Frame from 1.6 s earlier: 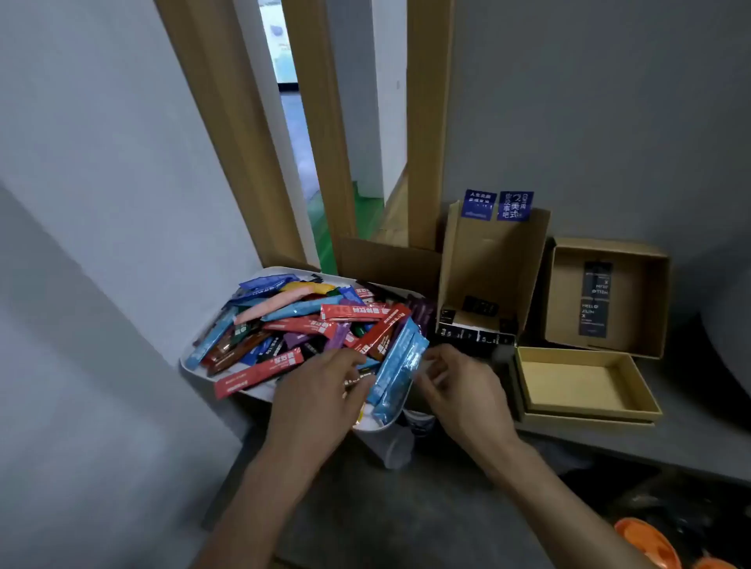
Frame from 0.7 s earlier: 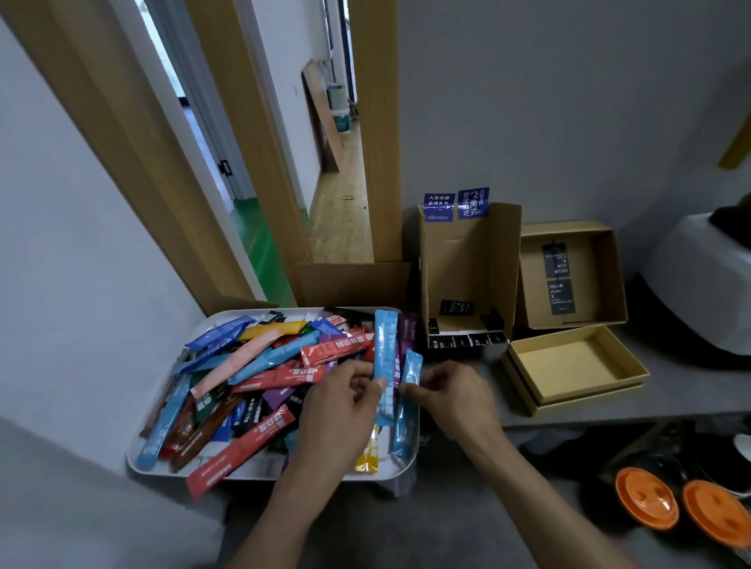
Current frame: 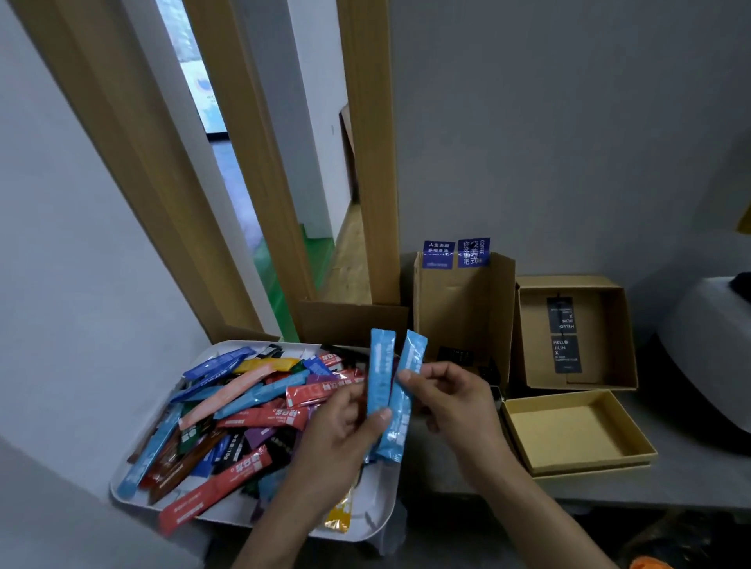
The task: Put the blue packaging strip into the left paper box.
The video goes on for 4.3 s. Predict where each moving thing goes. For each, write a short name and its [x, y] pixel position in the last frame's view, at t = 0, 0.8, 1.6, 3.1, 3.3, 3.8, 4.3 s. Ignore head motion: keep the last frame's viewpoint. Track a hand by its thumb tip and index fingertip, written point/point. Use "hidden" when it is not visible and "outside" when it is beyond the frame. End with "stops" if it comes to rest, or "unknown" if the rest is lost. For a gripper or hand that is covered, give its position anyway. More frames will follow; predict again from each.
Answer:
light blue stick packet: [401, 397] [430, 326] stops
light blue stick packet: [380, 381] [381, 352] [253, 371] [292, 388] [290, 388] [300, 383] [280, 348]
light blue stick packet: [262, 394] [262, 394] [262, 394] [262, 394] [262, 394] [262, 394] [283, 390]
red stick packet: hidden hidden [341, 426] [342, 413] [348, 403] [384, 327] [337, 388]
red stick packet: [323, 391] hidden [319, 392] [344, 398] [351, 394] [394, 322] [339, 376]
purple stick packet: [303, 436] [303, 436] [303, 436] [302, 480] [303, 469] [373, 407] hidden
left hand: [389, 413]/[382, 382] [399, 371]/[388, 360] [268, 390]/[259, 374] [293, 408]/[295, 368] [297, 406]/[297, 363] [306, 396]/[308, 370] [302, 362]/[294, 349]
right hand: [405, 379]/[409, 378] [439, 327]/[445, 308] [358, 407]/[329, 377] [316, 456]/[347, 405] [323, 443]/[343, 419] [369, 336]/[369, 344] [331, 426]/[335, 394]

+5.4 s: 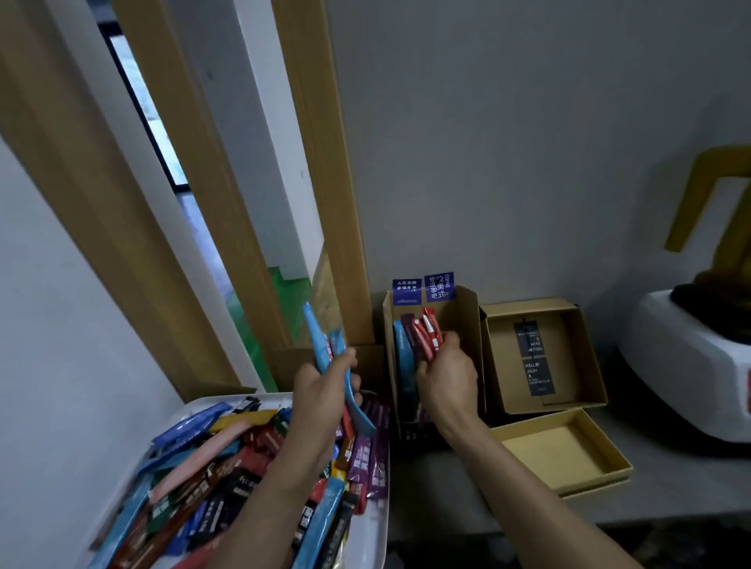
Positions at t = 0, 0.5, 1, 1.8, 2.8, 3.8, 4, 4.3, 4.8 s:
light blue stick packet: [319, 344] [313, 355] [368, 372] [322, 366] [353, 310] [335, 324] [334, 326] [333, 324] [382, 308]
light blue stick packet: [349, 387] [350, 398] [377, 418] [348, 420] [371, 358] [352, 375] [353, 378] [354, 376] [390, 355]
red stick packet: [425, 340] [425, 341] [465, 348] [421, 336] [423, 366] [434, 326] [430, 337] [452, 341] [459, 343]
red stick packet: [433, 332] [434, 336] [455, 387] [428, 329] [468, 423] hidden hidden hidden [443, 368]
purple stick packet: [412, 340] [413, 342] [431, 341] stops
purple stick packet: hidden hidden [442, 364] hidden [459, 338] stops
red stick packet: [346, 420] [345, 415] [343, 420] [340, 427] [366, 329] [348, 348] [344, 352] [343, 349] [394, 315]
left hand: [353, 349]/[353, 358] [344, 368]/[356, 379] [431, 419]/[399, 404] [350, 379]/[356, 393] [404, 340]/[393, 335] [375, 334]/[364, 338] [376, 336]/[367, 341] [378, 341]/[371, 344] [428, 336]/[412, 337]
right hand: [421, 362]/[436, 339] [421, 359]/[429, 354] [440, 327]/[422, 347] [430, 354]/[439, 338] [434, 407]/[413, 402] [436, 333]/[446, 317] [441, 345]/[446, 326] [435, 363]/[437, 352] [414, 387]/[418, 387]

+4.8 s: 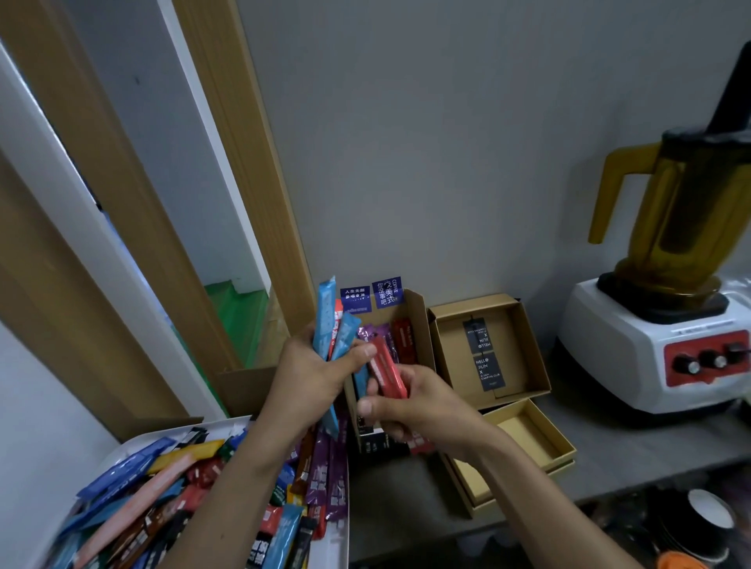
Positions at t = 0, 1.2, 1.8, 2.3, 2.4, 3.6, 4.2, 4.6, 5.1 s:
light blue stick packet: [324, 321] [253, 339] [279, 343] [273, 335] [271, 333] [324, 369] [270, 382] [289, 380] [304, 377]
light blue stick packet: [336, 370] [290, 384] [326, 386] [359, 386] [359, 384] [391, 361] [379, 352] [383, 365] [383, 365]
red stick packet: [390, 378] [360, 362] stops
red stick packet: [336, 328] [287, 405] [291, 358] [299, 375] [297, 374] [333, 380] [304, 398] [319, 398] [384, 356]
left hand: [373, 346]/[357, 348] [285, 356]/[290, 350] [320, 345]/[316, 348] [325, 338]/[322, 351] [320, 335]/[321, 348] [366, 402]/[353, 404] [295, 368]/[310, 367] [313, 363]/[325, 364] [343, 384]/[337, 382]
right hand: [360, 401]/[366, 399] [370, 382]/[377, 365] [350, 390]/[349, 386] [378, 398]/[360, 398] [383, 394]/[358, 396] [399, 351]/[395, 344] [379, 375]/[381, 351] [367, 382]/[369, 374] [402, 338]/[400, 331]

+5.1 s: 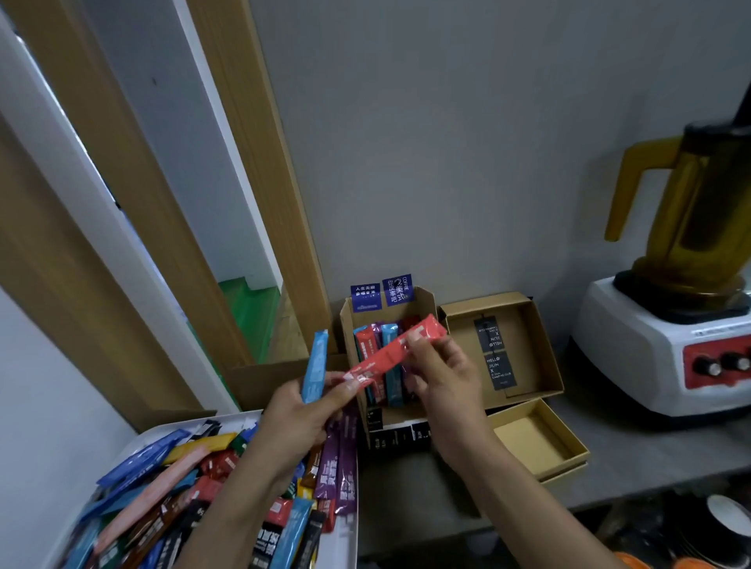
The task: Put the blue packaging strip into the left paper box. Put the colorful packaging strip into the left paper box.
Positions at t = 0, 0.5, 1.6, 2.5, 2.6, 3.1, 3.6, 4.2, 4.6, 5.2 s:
light blue stick packet: [315, 373] [300, 399] [398, 366] [391, 360] stops
red stick packet: [394, 353] [394, 349] [421, 348] stops
pink stick packet: [150, 497] [150, 497] [150, 497] [150, 497] [150, 497] [150, 497] [150, 497] [155, 479] [180, 462] [213, 399]
bunch of red stick packets: hidden hidden hidden [235, 507] [235, 507] [240, 510] outside [118, 524] [158, 465] [189, 394]
dark blue stick packet: hidden hidden hidden [265, 458] [265, 458] [248, 443] [228, 439] [272, 527] [249, 425] [267, 398]
green stick packet: hidden hidden hidden [254, 471] [254, 471] [239, 464] [223, 456] [270, 546] [248, 441] [267, 413]
light blue stick packet: [289, 535] [289, 535] [289, 535] [289, 535] [289, 535] [289, 535] [289, 535] outside [226, 430] [259, 413]
dark red stick packet: hidden hidden hidden [236, 482] [236, 482] [236, 482] [236, 482] [236, 482] [243, 487] [251, 457]
left hand: [353, 380]/[347, 378] [293, 379]/[322, 377] [392, 332]/[396, 315] [237, 405]/[234, 405] [203, 462]/[205, 449] [240, 502]/[250, 483] outside/[162, 552] [128, 534]/[142, 505] [180, 486]/[160, 482] [212, 415]/[194, 413]
right hand: [412, 335]/[410, 329] [392, 349]/[407, 313] [406, 386]/[411, 380] [361, 417]/[357, 402] [317, 441]/[314, 429] [248, 462]/[268, 437] [229, 451]/[226, 449] [283, 559]/[274, 533] [229, 471]/[269, 445] [242, 432]/[270, 442]

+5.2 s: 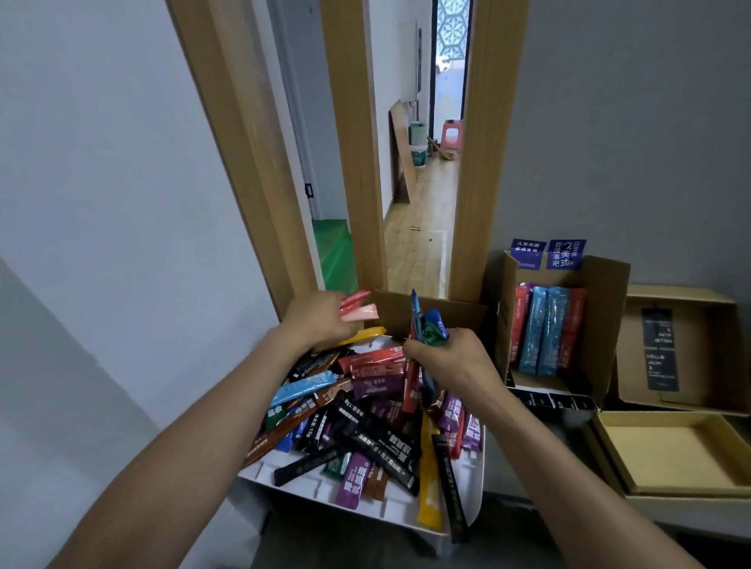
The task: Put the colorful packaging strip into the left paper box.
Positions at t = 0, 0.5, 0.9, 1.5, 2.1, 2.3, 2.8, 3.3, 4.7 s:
yellow stick packet: [352, 338] [367, 324] [464, 349] [683, 335] [652, 318] stops
pink stick packet: [352, 314] [358, 296] [404, 306] [477, 295] [480, 295] [471, 299] [483, 318] [516, 330] [523, 317]
bunch of red stick packets: [350, 302] [356, 283] [423, 295] [502, 271] [503, 266] [484, 280] [491, 287] [538, 290] [549, 280]
dark blue stick packet: [434, 323] [493, 331] [546, 339] [638, 352] [586, 338] [555, 318] hidden hidden hidden
green stick packet: [433, 336] [495, 343] [545, 346] [632, 366] [580, 345] [548, 325] [603, 333] [651, 353] [620, 345]
light blue stick packet: [419, 334] [481, 327] [527, 340] [546, 333] [562, 327] [567, 328] [582, 331] [623, 357] [603, 364]
dark red stick packet: [412, 370] [470, 353] [518, 356] [615, 380] [575, 367] [579, 361] [590, 343] [622, 348] [626, 303]
left hand: [359, 327]/[343, 320] [374, 324]/[369, 313] [437, 340]/[441, 336] [530, 291]/[517, 299] [540, 275]/[508, 289] [505, 248]/[495, 280] [523, 276]/[506, 281] [569, 293]/[546, 318] [588, 292]/[572, 284]
right hand: [402, 346]/[426, 363] [448, 347]/[460, 355] [490, 343]/[488, 340] [562, 369]/[569, 358] [547, 350]/[554, 337] [533, 335]/[548, 323] [548, 341]/[544, 336] [589, 354]/[577, 343] [559, 364]/[559, 357]

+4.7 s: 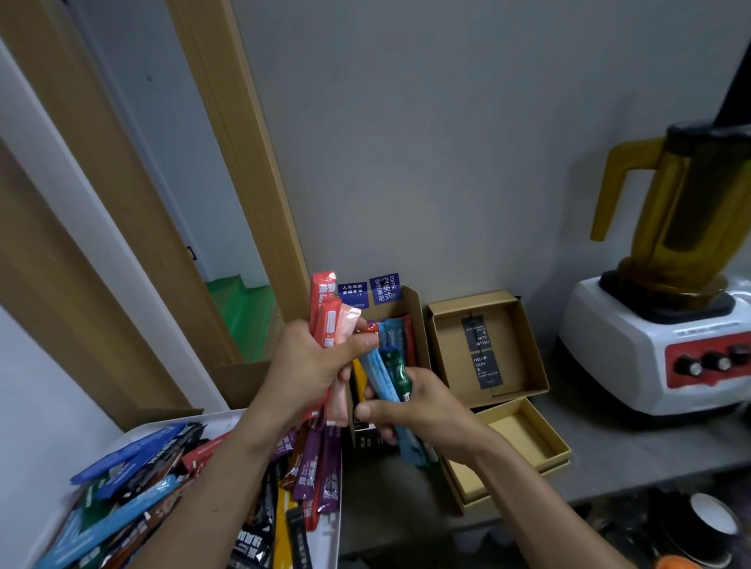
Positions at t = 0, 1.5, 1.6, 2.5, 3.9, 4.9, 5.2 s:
pink stick packet: [340, 364] [311, 362] [316, 366] [344, 380] [329, 381] [302, 375] [336, 373]
bunch of red stick packets: [324, 334] [279, 332] [290, 334] [323, 344] [317, 336] [269, 343] [278, 340]
dark blue stick packet: hidden [385, 358] [398, 356] [400, 376] [395, 396] [352, 365] [349, 361]
green stick packet: [398, 378] [381, 367] [388, 366] [375, 395] [407, 343] stops
light blue stick packet: [390, 399] [387, 339] stops
left hand: [371, 333]/[361, 327] [315, 314]/[308, 332] [336, 324]/[319, 331] [366, 344]/[352, 344] [360, 348]/[358, 329] [294, 318]/[298, 321] [316, 324]/[315, 328]
right hand: [359, 409]/[366, 398] [375, 372]/[390, 349] [361, 381]/[384, 351] [388, 377]/[391, 357] [378, 392]/[357, 394] [359, 378]/[366, 359] [361, 369]/[357, 368]

